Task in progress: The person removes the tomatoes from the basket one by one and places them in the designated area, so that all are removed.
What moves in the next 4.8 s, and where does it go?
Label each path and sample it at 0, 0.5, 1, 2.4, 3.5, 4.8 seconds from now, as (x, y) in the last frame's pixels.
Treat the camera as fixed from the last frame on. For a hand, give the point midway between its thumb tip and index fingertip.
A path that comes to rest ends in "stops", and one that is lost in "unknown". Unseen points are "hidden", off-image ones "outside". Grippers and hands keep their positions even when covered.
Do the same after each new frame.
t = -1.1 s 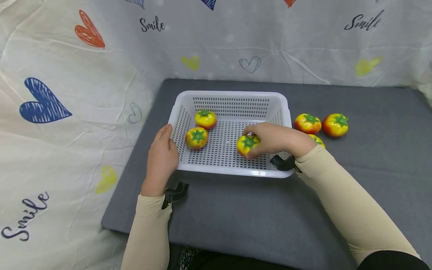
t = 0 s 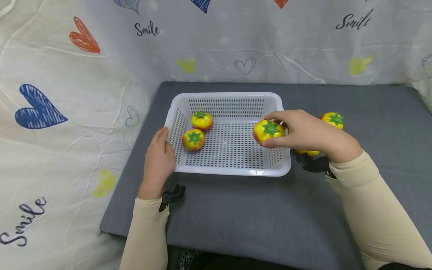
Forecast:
yellow-red tomato: (269, 133) (287, 130) (305, 131) (338, 136) (336, 143) (333, 141)
right hand: (261, 135) (279, 131) (298, 130) (333, 134) (338, 142) (333, 131)

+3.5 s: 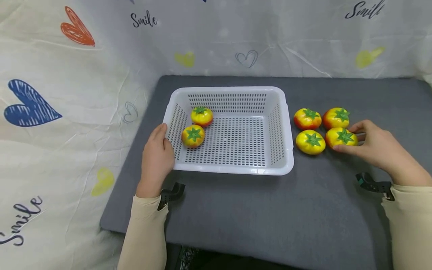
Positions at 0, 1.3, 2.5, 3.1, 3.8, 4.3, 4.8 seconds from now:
right hand: (343, 139) (339, 127) (299, 91) (256, 93) (217, 98) (200, 101) (196, 110)

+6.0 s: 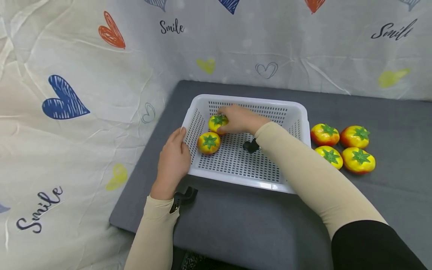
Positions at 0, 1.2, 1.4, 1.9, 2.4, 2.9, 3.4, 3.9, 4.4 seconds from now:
yellow-red tomato: (219, 124) (226, 121) (230, 123) (236, 131) (240, 133) (249, 133) (263, 138) (283, 146) (309, 155)
right hand: (215, 122) (224, 121) (227, 123) (234, 131) (238, 133) (247, 133) (263, 138) (282, 147) (310, 156)

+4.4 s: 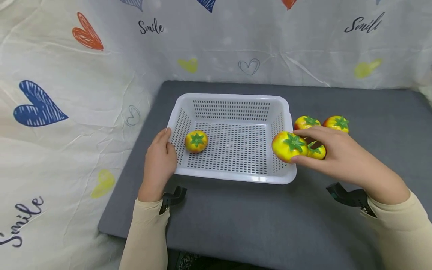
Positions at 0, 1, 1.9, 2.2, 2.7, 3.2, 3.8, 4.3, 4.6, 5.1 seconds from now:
yellow-red tomato: (290, 147) (319, 166) (314, 174) (315, 171) (310, 171) stops
right hand: (291, 148) (320, 168) (314, 176) (316, 175) (318, 164) (307, 151) (278, 136) (252, 123) (239, 121) (216, 115)

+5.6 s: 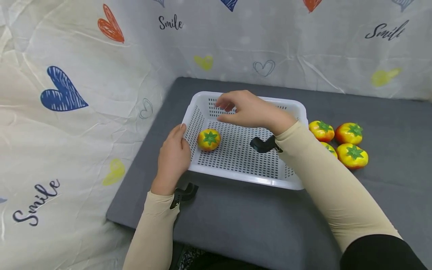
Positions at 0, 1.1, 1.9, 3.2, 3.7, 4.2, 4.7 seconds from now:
yellow-red tomato: (209, 140) (209, 140) (209, 139) (214, 132) (220, 135) (222, 142) (230, 141)
right hand: (215, 114) (206, 131) (205, 140) (210, 133) (215, 136) (218, 142) (227, 141)

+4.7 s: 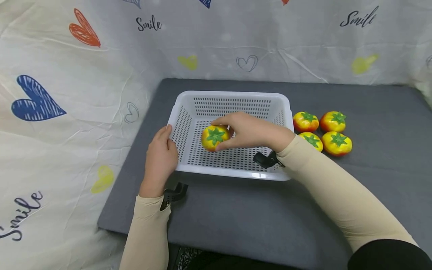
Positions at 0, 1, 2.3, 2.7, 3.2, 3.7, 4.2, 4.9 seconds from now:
yellow-red tomato: (215, 138) (246, 133) (297, 135) (310, 139) (326, 143) (348, 159) (356, 169) (350, 171)
right hand: (212, 138) (242, 135) (296, 135) (311, 138) (327, 144) (348, 158) (357, 168) (352, 171)

